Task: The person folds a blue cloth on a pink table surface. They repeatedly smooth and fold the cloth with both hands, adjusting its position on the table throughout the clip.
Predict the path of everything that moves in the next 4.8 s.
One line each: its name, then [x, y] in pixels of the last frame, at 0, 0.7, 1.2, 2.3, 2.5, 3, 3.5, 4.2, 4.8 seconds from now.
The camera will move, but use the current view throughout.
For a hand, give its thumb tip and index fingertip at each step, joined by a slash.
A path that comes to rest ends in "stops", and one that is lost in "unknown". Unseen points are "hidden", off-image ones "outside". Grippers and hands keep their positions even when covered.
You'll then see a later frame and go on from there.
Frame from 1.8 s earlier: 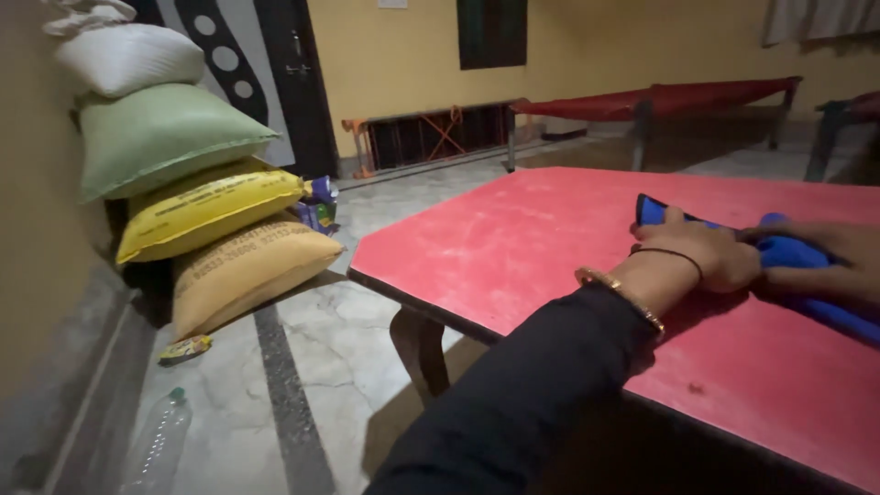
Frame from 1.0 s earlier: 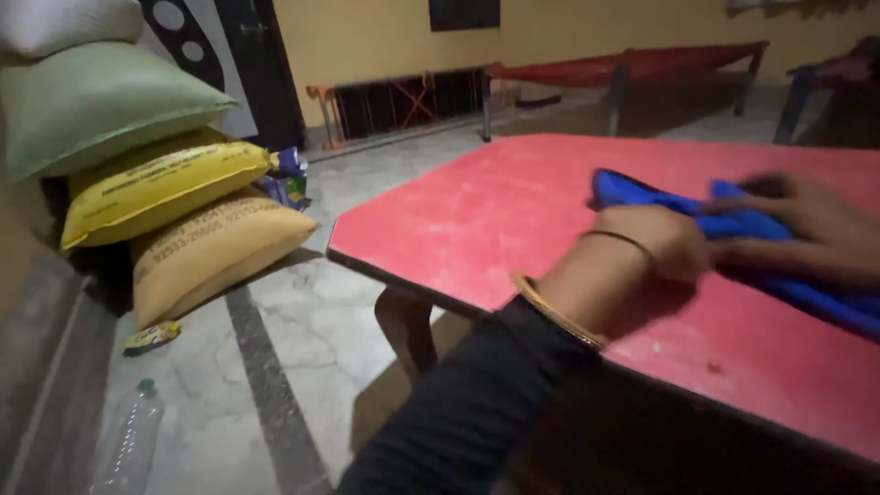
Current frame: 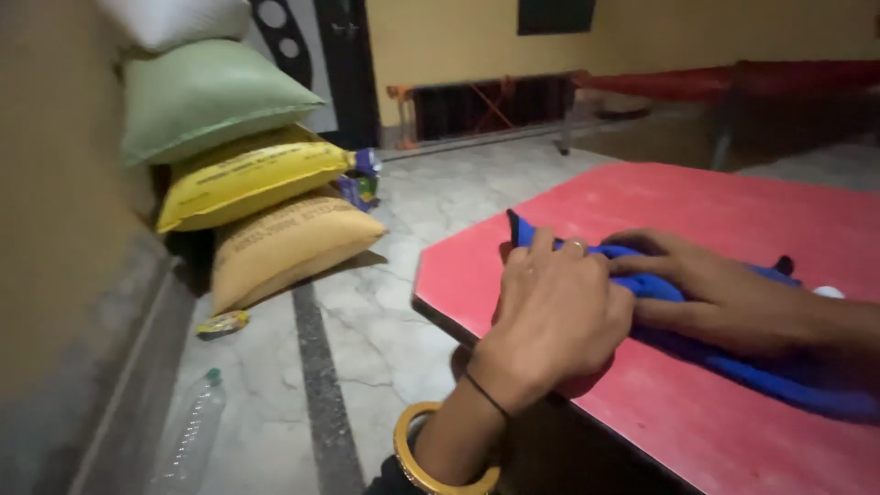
blue cloth with black trim: [653, 289] [583, 286] [568, 287] [558, 263] [560, 257] [553, 238] [579, 235] [568, 219] [605, 205]
left hand: [622, 296]/[595, 278] [561, 271]/[537, 256] [556, 252]/[518, 264] [520, 224]/[489, 238] [515, 222]/[488, 238] [526, 222]/[499, 247] [517, 229]/[506, 241] [525, 223]/[540, 230] [566, 205]/[578, 219]
right hand: [623, 310]/[599, 264] [552, 316]/[525, 264] [546, 301]/[512, 267] [516, 246]/[499, 226] [518, 249]/[502, 220] [520, 245]/[510, 209] [547, 212]/[541, 208] [520, 203]/[507, 191] [566, 190]/[583, 195]

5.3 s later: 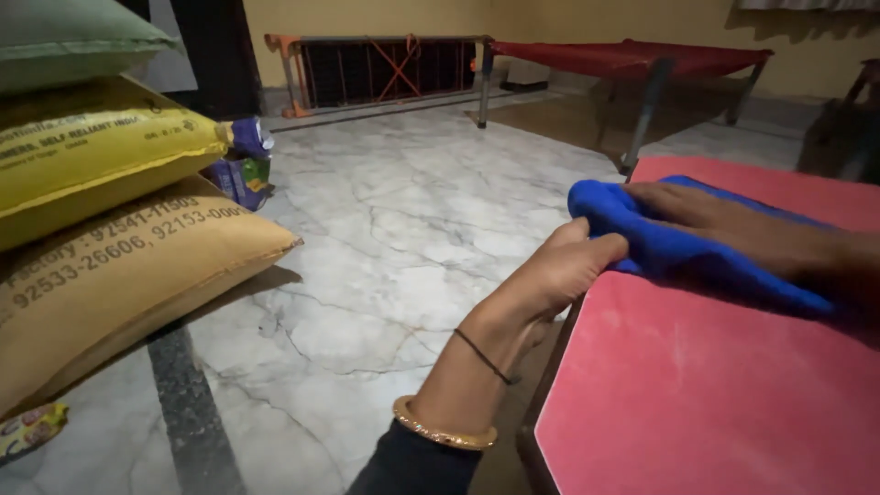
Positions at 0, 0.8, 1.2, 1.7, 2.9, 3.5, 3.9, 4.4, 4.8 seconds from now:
blue cloth with black trim: [674, 250] [648, 236] [680, 242] [663, 234] [679, 198] [629, 204] [630, 195] [659, 184] [636, 176]
left hand: [626, 245]/[641, 236] [596, 169]/[601, 205] [629, 190]/[626, 200] [628, 215]/[608, 192] [628, 172]/[642, 167] [604, 172]/[615, 159] [597, 166]/[605, 151] [623, 156]/[621, 150] [602, 168]/[600, 153]
right hand: [633, 237]/[617, 215] [649, 230]/[607, 200] [627, 282]/[599, 247] [703, 305]/[660, 258] [656, 226]/[633, 185] [654, 249]/[628, 190] [647, 239]/[635, 186] [654, 171]/[651, 160] [625, 172]/[620, 169]

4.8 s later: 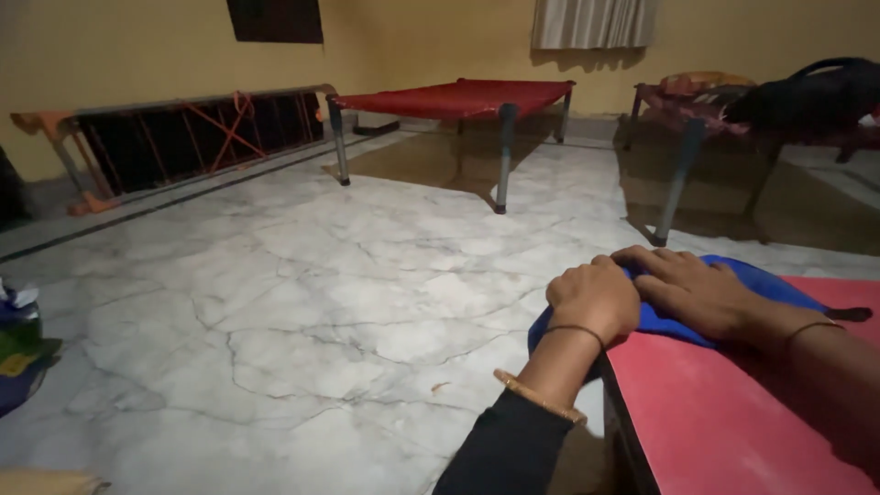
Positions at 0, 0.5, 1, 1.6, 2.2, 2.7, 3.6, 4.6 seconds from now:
blue cloth with black trim: [660, 309] [671, 299] [690, 292] [674, 313] [682, 309] [694, 302] [705, 279] [836, 312]
left hand: [617, 307]/[596, 279] [632, 283]/[616, 257] [653, 274]/[623, 244] [641, 296]/[634, 272] [640, 296]/[641, 301] [611, 274]/[641, 261] [615, 279]/[641, 260] [638, 254]/[661, 255]
right hand: [644, 306]/[623, 293] [676, 280]/[661, 268] [704, 302]/[688, 262] [679, 309]/[647, 271] [698, 304]/[663, 273] [704, 274]/[714, 280] [744, 311]/[707, 266] [795, 299]/[775, 268]

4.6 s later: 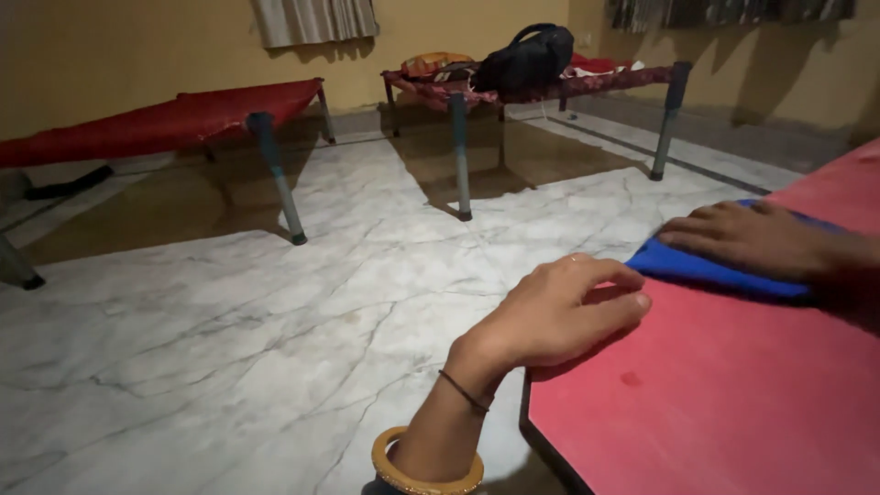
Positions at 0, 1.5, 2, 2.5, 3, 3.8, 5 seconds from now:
blue cloth with black trim: [729, 264] [707, 271] [685, 302] [683, 303] [712, 326] [747, 299] [767, 260]
left hand: [637, 301]/[632, 283] [599, 283]/[593, 259] [603, 277]/[595, 290] [589, 278]/[586, 249] [595, 283]/[596, 248] [621, 345]/[617, 241] [639, 371]/[642, 262]
right hand: [695, 264]/[656, 236] [700, 316]/[651, 267] [727, 344]/[675, 298] [627, 310]/[637, 266] [608, 326]/[624, 284] [676, 308]/[647, 281] [753, 319]/[706, 264]

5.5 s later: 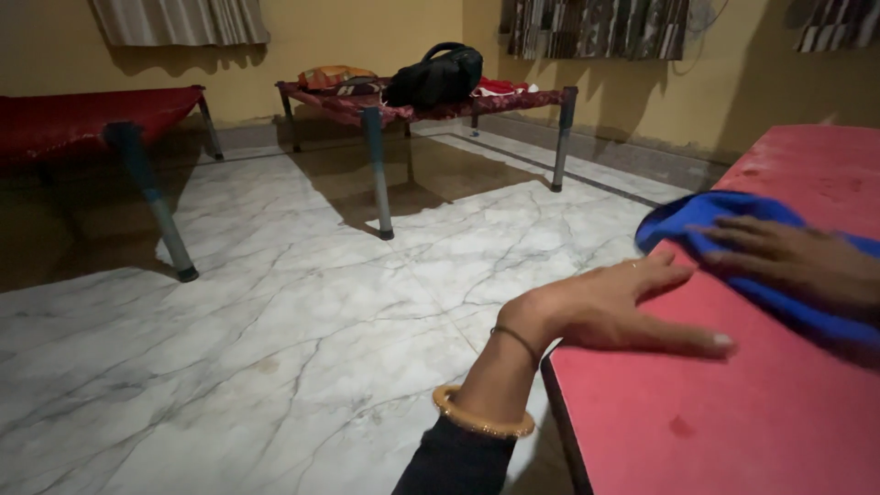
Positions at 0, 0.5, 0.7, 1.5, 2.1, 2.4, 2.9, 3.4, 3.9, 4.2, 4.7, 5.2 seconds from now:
blue cloth with black trim: [749, 258] [761, 258] [769, 252] [774, 256] [784, 259] [795, 282] [793, 286] [785, 303] [786, 311] [842, 243] [743, 287] [716, 288]
left hand: [714, 354]/[682, 268] [709, 333]/[683, 264] [704, 328]/[684, 267] [716, 327]/[686, 265] [708, 321]/[686, 269] [707, 323]/[691, 277] [712, 322]/[685, 256] [717, 324]/[681, 226] [717, 319]/[693, 246] [756, 307]/[696, 166] [672, 285]/[694, 263] [671, 320]/[732, 231]
right hand: [749, 294]/[686, 255] [747, 296]/[700, 247] [753, 274]/[713, 235] [717, 267]/[672, 241] [720, 268]/[676, 239] [712, 292]/[663, 248] [754, 318]/[700, 274] [746, 335]/[695, 278] [724, 290]/[706, 256] [845, 140]/[876, 86] [747, 343]/[732, 289] [690, 320]/[691, 306]

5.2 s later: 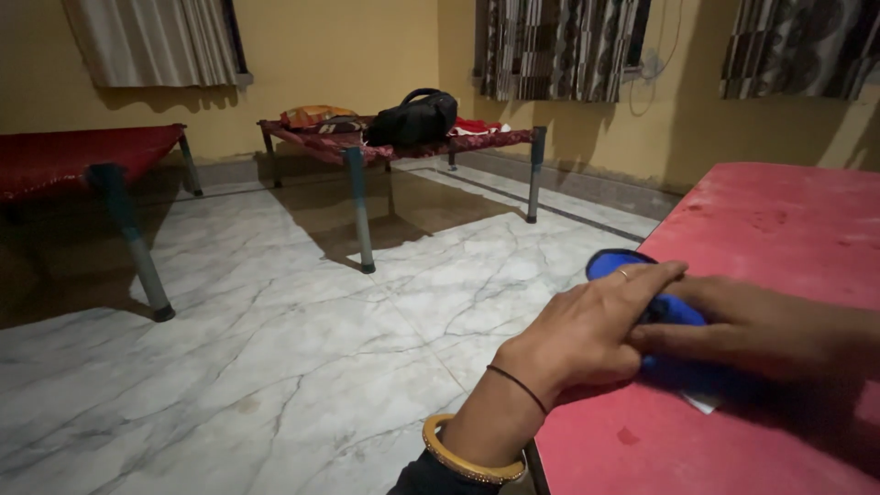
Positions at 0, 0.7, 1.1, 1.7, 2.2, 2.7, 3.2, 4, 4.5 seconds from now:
blue cloth with black trim: [667, 313] [695, 279] [680, 291] [717, 280] [700, 325] [672, 334] [692, 306] [706, 281] [671, 252]
left hand: [629, 345]/[674, 262] [706, 393]/[668, 268] [703, 396]/[663, 258] [684, 387]/[660, 274] [684, 437]/[655, 298] [688, 470]/[651, 284] [726, 480]/[675, 275] [737, 454]/[680, 271] [748, 452]/[679, 272]
right hand: [648, 345]/[650, 332] [680, 323]/[662, 273] [677, 339]/[650, 294] [668, 317]/[684, 290] [686, 396]/[672, 340] [677, 393]/[648, 330] [686, 360]/[682, 328] [705, 333]/[689, 288] [665, 288]/[654, 269]

